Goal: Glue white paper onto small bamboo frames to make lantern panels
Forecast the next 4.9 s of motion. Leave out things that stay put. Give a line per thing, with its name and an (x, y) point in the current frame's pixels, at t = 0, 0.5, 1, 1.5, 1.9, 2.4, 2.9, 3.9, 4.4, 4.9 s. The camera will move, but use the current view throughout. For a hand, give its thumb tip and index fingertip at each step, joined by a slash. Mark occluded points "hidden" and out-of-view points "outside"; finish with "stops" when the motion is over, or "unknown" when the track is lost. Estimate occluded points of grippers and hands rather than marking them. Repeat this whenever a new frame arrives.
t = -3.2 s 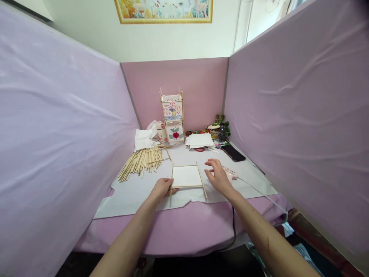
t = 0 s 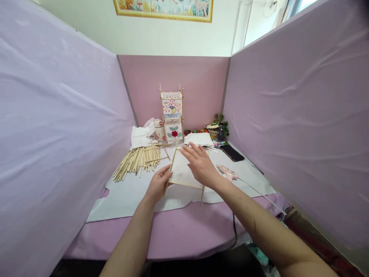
bamboo frame with trimmed white paper panel: (184, 169) (191, 154) (184, 161) (184, 163) (172, 156) (174, 158) (177, 160) (134, 155) (134, 153) (139, 154)
open bamboo stick frame: (162, 153) (162, 153) (162, 153) (162, 153) hidden hidden hidden (159, 154) (168, 162) (181, 173)
left hand: (174, 172)/(173, 165) (144, 162)/(155, 160) (173, 174)/(172, 169) (175, 175)/(174, 172) (162, 169)/(162, 167) unknown
right hand: (192, 164)/(179, 152) (197, 140)/(195, 140) (197, 160)/(197, 158) (198, 161)/(197, 158) (199, 174)/(198, 168) (200, 179)/(197, 175) (200, 167)/(199, 165) (162, 154)/(165, 153) unknown

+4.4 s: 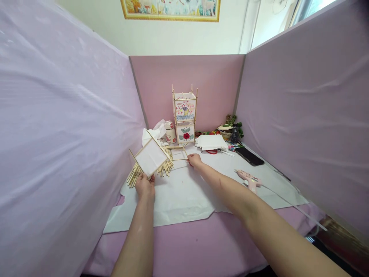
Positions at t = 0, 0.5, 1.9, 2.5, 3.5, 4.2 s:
bamboo frame with trimmed white paper panel: (151, 157) (153, 157) (160, 162) stops
open bamboo stick frame: (185, 165) (201, 178) (205, 177) (206, 172) (216, 195) (213, 162)
left hand: (147, 173)/(146, 172) (150, 172)/(148, 171) (153, 165)/(150, 165) (191, 178)/(188, 173) (191, 180)/(188, 168) unknown

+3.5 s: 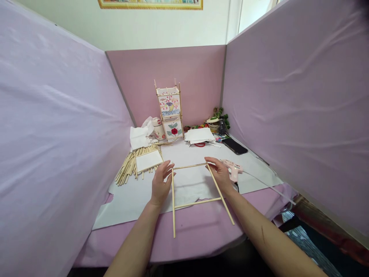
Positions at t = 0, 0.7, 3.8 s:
open bamboo stick frame: (194, 185) (190, 155) (196, 161)
right hand: (208, 165)/(205, 160) (196, 173)/(194, 174) (238, 179)/(235, 180)

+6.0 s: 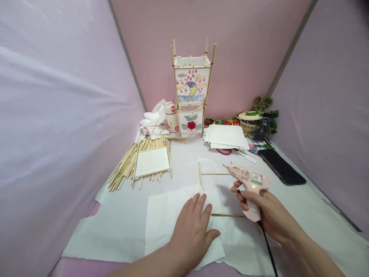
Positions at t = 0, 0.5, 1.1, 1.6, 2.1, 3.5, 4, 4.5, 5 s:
pink hot glue gun: (250, 183) (247, 185) (231, 178) (218, 175) (218, 175) (221, 175) (229, 175) (237, 175) (242, 176)
left hand: (217, 232)/(211, 207) (210, 226)/(210, 208) (225, 246)/(219, 207) (227, 258)/(220, 210) (227, 256)/(220, 210) (225, 255)/(221, 210) (222, 252)/(220, 210) (222, 251)/(223, 210) (222, 250)/(223, 209)
right hand: (240, 189)/(235, 186) (237, 191)/(233, 186) (222, 185)/(221, 192) (211, 184)/(213, 192) (211, 184)/(214, 193) (216, 183)/(220, 193) (224, 183)/(228, 194) (230, 183)/(234, 193) (234, 184)/(239, 194)

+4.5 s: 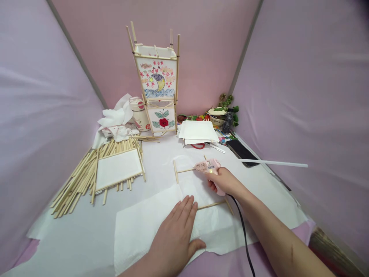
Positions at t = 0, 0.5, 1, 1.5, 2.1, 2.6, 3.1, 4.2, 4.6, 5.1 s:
white paper sheet: (155, 228) (155, 228) (155, 228) (155, 228) (155, 228) (155, 228) (155, 228) (155, 228) (157, 241) (168, 246)
pink hot glue gun: (210, 168) (213, 168) (219, 167) (224, 166) (225, 167) (226, 167) (236, 163) (255, 186) stops
left hand: (202, 244)/(200, 204) (203, 243)/(201, 203) (203, 241)/(201, 203) (204, 241)/(202, 203) (204, 240)/(202, 203) (204, 240)/(202, 203) (203, 238)/(202, 203) (191, 228)/(187, 195) (132, 223)/(118, 215) (136, 237)/(125, 245)
right hand: (205, 177)/(209, 186) (208, 176)/(213, 185) (215, 175)/(219, 183) (220, 174)/(224, 183) (221, 172)/(226, 183) (223, 174)/(227, 184) (230, 167)/(227, 172) (230, 204)/(226, 205) (184, 204)/(188, 211) (195, 212)/(197, 216)

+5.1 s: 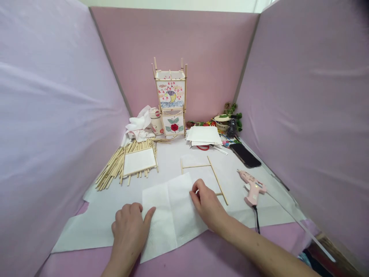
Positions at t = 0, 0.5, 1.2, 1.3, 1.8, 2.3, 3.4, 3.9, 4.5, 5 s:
white paper sheet: (172, 213) (197, 192) (200, 179) (200, 179) (200, 181) (201, 180) (201, 181) (202, 179) (200, 184) (200, 184)
left hand: (150, 207)/(142, 213) (173, 178)/(165, 169) (180, 173)/(182, 168) (179, 174)/(182, 169) (180, 175)/(182, 171) (184, 184)/(179, 174) (187, 204)/(184, 198) (189, 174)/(188, 170) (199, 180)/(194, 166) (196, 183)/(184, 169)
right hand: (193, 191)/(194, 195) (220, 176)/(213, 173) (220, 171)/(213, 164) (220, 172)/(213, 165) (220, 172)/(213, 166) (220, 178)/(219, 163) (228, 197)/(225, 194) (216, 173)/(213, 166) (202, 172)/(196, 165) (210, 173)/(207, 167)

